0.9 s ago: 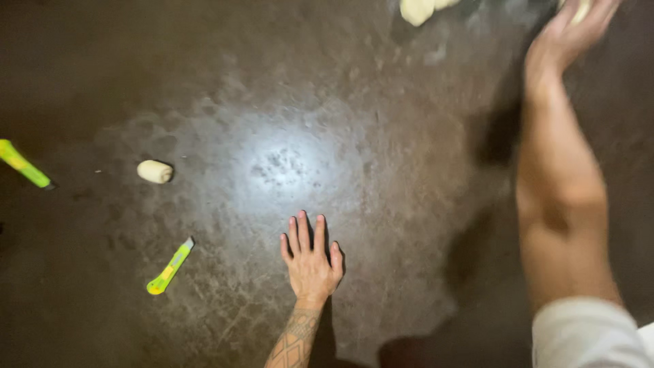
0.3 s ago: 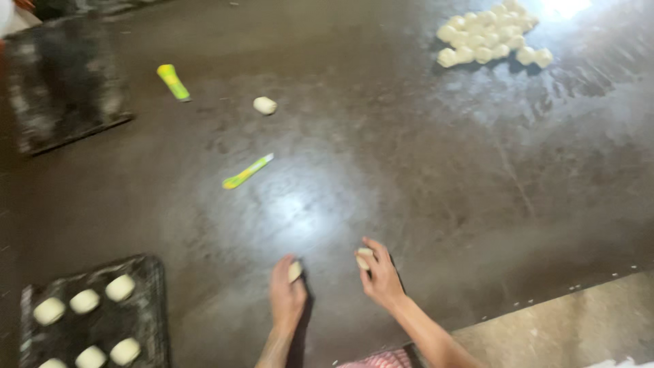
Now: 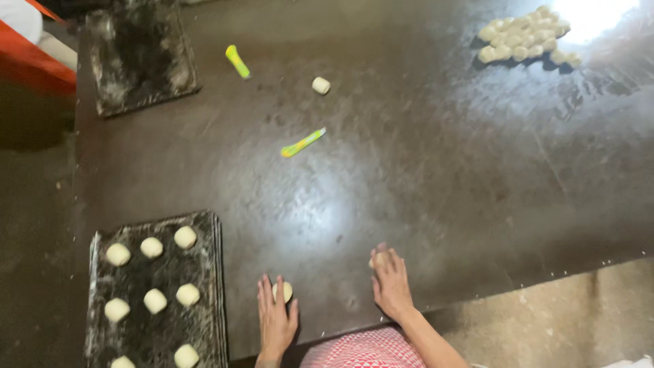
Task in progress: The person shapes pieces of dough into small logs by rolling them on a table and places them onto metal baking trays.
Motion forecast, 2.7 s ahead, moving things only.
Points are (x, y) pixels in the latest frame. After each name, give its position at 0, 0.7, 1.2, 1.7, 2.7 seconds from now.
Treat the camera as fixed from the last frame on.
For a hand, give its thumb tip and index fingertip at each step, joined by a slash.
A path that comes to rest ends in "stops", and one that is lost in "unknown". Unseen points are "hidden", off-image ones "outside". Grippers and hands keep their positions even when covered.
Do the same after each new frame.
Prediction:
small pale dough piece: (377, 262) hidden hidden hidden (393, 266)
left hand: (290, 300)/(276, 278) (287, 243)/(280, 247) (300, 245)/(293, 253) (302, 253)/(293, 264) (303, 300)/(292, 274)
right hand: (375, 277)/(373, 254) (369, 221)/(377, 228) (367, 227)/(375, 236) (372, 230)/(378, 238) (376, 283)/(378, 253)

